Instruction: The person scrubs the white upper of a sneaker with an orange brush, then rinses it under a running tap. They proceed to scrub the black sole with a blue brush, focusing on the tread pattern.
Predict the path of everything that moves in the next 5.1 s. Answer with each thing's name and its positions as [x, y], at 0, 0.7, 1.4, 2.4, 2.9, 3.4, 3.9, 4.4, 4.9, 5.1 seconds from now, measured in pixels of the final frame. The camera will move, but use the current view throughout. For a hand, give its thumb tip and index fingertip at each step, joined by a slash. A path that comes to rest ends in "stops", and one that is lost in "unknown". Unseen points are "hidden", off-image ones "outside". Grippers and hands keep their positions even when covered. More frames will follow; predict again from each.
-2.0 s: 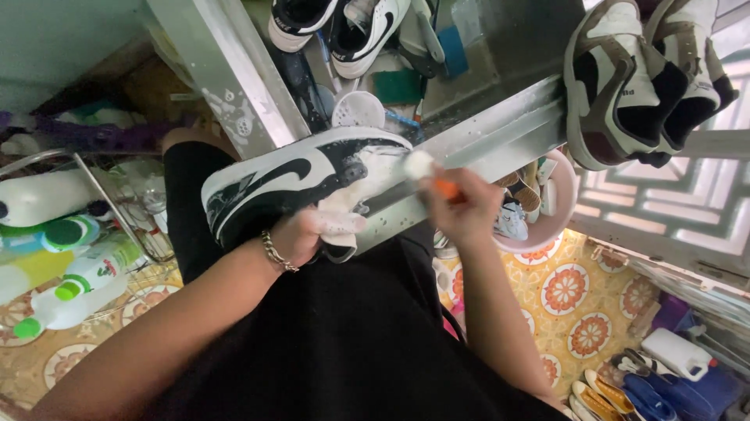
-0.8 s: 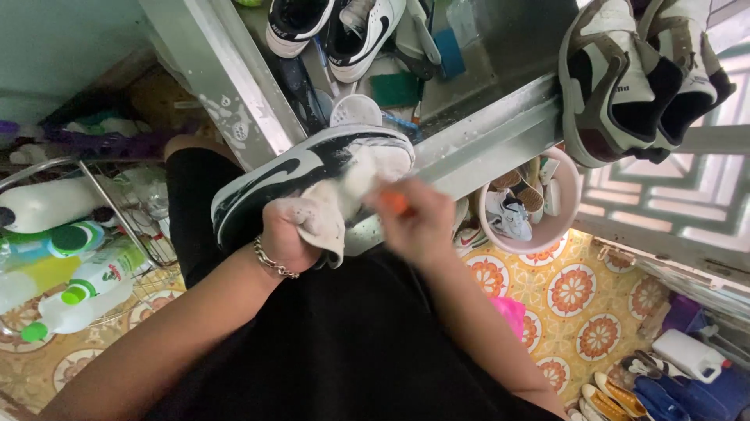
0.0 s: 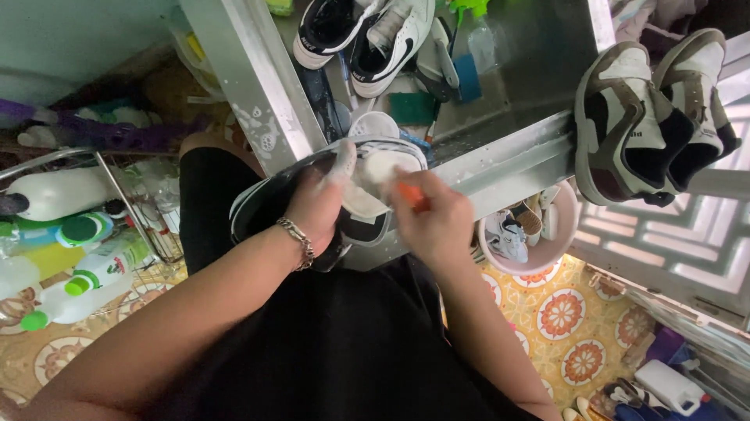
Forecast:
black and white sneaker: [334, 193] [329, 196] [327, 197] [332, 193] [330, 189] [332, 190] [332, 185] [313, 166] [296, 133] [289, 125]
orange-handled brush with white head: [398, 185] [389, 192] [394, 177] [394, 204] [431, 174] [413, 209] [401, 207] [443, 123] hidden hidden
left hand: [358, 149]/[378, 165] [343, 128]/[371, 150] [342, 120]/[381, 137] [347, 120]/[382, 135] [356, 119]/[388, 140] [351, 128]/[375, 151] [357, 126]/[379, 144] [304, 119]/[336, 140] [262, 71]/[335, 91] [258, 64]/[333, 78]
right hand: [387, 195]/[394, 187] [384, 195]/[390, 190] [384, 181]/[392, 177] [389, 198]/[396, 196] [419, 181]/[427, 180] [404, 210]/[411, 200] [397, 204]/[403, 198] [439, 125]/[446, 133] outside outside

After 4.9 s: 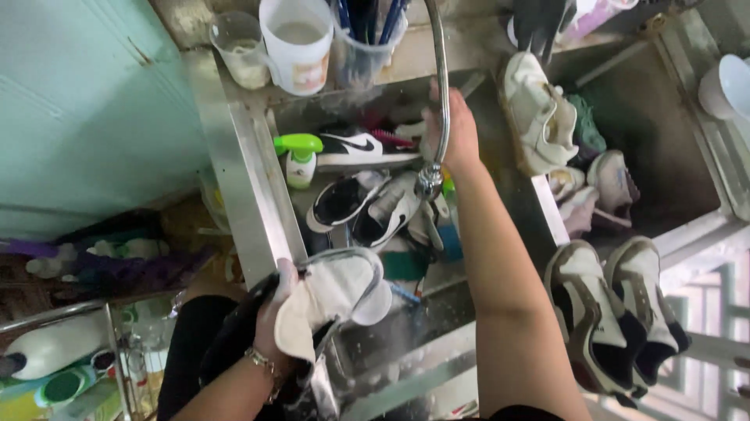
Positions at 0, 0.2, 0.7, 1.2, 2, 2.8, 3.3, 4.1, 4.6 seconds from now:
black and white sneaker: [302, 311] [298, 307] [324, 285] [419, 244] [425, 214] [442, 217] [459, 228] [463, 226] [415, 221]
left hand: [283, 262]/[340, 271] [281, 260]/[340, 262] [329, 230]/[369, 244] [404, 191]/[448, 215] [396, 220]/[397, 200] [407, 214]/[408, 205] [423, 236]/[427, 225] [418, 245]/[425, 215] [408, 224]/[402, 214]
right hand: [431, 119]/[432, 85] [403, 65]/[408, 2] [440, 189]/[438, 189] [443, 228]/[433, 234] [477, 206]/[456, 208] [492, 218]/[480, 217] [507, 224]/[491, 220] [501, 240]/[498, 231] [455, 212]/[438, 218]

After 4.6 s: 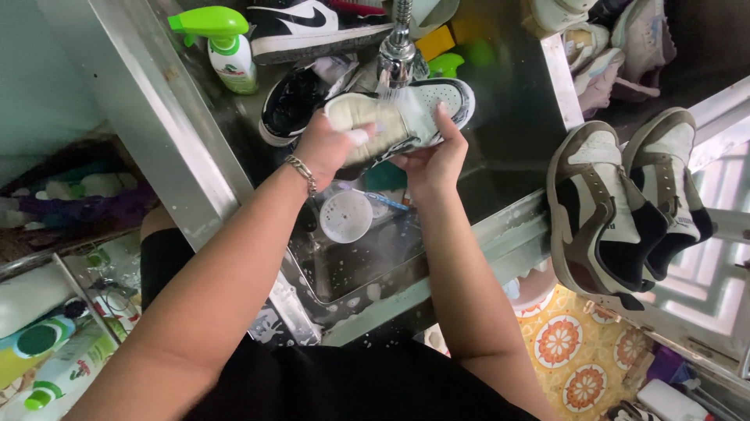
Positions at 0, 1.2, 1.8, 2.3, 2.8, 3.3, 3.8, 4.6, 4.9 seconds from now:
black and white sneaker: [389, 123] [415, 110] [399, 125] [398, 109] [390, 112] [450, 76] [474, 79] stops
left hand: [381, 128]/[373, 115] [407, 112]/[400, 109] [411, 130]/[394, 108] [389, 83]/[389, 76] [364, 84]/[349, 106] [378, 69]/[391, 90] [385, 66]/[394, 69] [402, 118]/[398, 92] [404, 118]/[398, 87]
right hand: [438, 104]/[419, 115] [460, 101]/[462, 104] [437, 94]/[443, 99] [417, 99]/[440, 96] [421, 104]/[425, 111] [480, 88]/[485, 106] [504, 93]/[507, 122] [496, 95]/[499, 120] [497, 95]/[501, 120]

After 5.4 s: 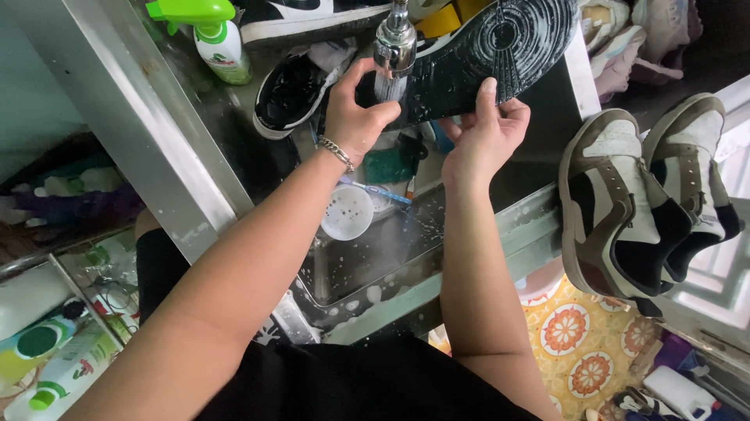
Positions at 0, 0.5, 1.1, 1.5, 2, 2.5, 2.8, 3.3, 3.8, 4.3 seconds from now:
black and white sneaker: [471, 64] [477, 63] [477, 65] [466, 66] [471, 67] [475, 67] [485, 67] [493, 85] [317, 140] [274, 144]
left hand: [392, 106]/[388, 80] [389, 120]/[393, 87] [396, 128]/[395, 85] [384, 113]/[394, 77] [380, 113]/[396, 77] [384, 112]/[393, 81] [396, 121]/[396, 87] [419, 152]/[419, 69] [325, 187]/[268, 136] [286, 225]/[209, 179]
right hand: [493, 84]/[500, 112] [509, 82]/[509, 111] [507, 83]/[509, 111] [493, 84]/[494, 108] [506, 86]/[504, 113] [510, 84]/[506, 112] [519, 87]/[514, 112] [533, 96]/[530, 124] [418, 100]/[410, 100] [421, 107]/[440, 111]

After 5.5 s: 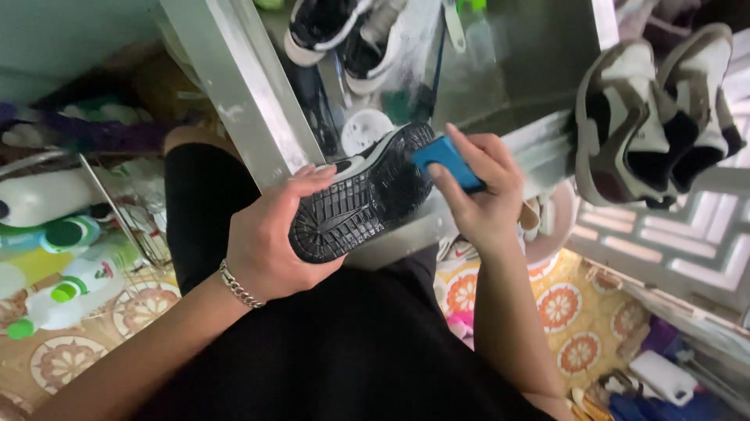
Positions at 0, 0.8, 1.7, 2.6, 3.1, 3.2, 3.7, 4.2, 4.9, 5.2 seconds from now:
blue scrub brush: [448, 163] [406, 190] [409, 189] [406, 181] [414, 190] [411, 187] [445, 159] [417, 186] [416, 191] [408, 182]
left hand: [353, 243]/[333, 182] [343, 251]/[338, 202] [342, 253]/[334, 210] [343, 254]/[334, 207] [345, 251]/[333, 207] [344, 252]/[334, 206] [345, 263]/[327, 204] stops
right hand: [431, 165]/[450, 128] [395, 187]/[410, 169] [396, 191]/[404, 175] [397, 184]/[401, 170] [403, 183]/[416, 160] [399, 183]/[409, 161] [434, 152]/[461, 133] [410, 179]/[423, 160] [407, 184]/[416, 164] [404, 177]/[415, 159]

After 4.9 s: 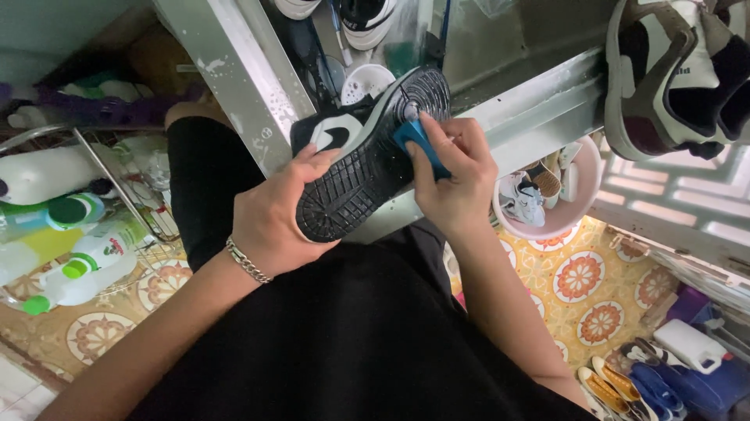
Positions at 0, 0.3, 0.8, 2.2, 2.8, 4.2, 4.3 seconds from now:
blue scrub brush: [422, 146] [413, 136] [419, 139] [419, 141] [409, 119] [420, 132] [405, 117]
right hand: [412, 139]/[421, 115] [408, 132]/[419, 109] [410, 135]/[414, 112] [410, 136]/[415, 110] [401, 121]/[407, 94] [405, 127]/[406, 102] [395, 118]/[399, 93]

